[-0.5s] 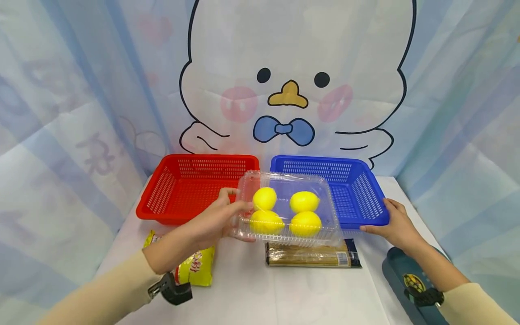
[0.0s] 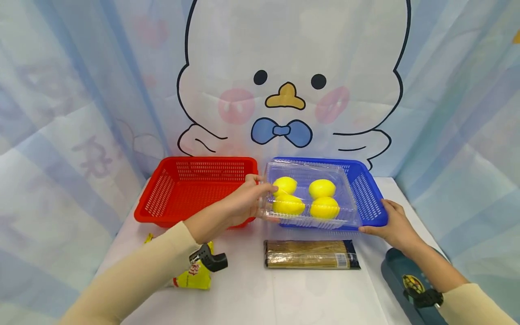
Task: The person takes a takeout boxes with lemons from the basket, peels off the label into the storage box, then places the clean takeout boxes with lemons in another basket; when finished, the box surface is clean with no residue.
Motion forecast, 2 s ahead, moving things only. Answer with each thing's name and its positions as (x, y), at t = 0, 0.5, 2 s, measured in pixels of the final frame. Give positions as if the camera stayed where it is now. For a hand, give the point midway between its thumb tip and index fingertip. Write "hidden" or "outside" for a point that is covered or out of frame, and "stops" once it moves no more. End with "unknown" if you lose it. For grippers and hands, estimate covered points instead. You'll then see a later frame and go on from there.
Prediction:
clear plastic takeout box with four lemons: (307, 196) (319, 191) (325, 196)
left hand: (274, 183) (286, 179) (297, 182)

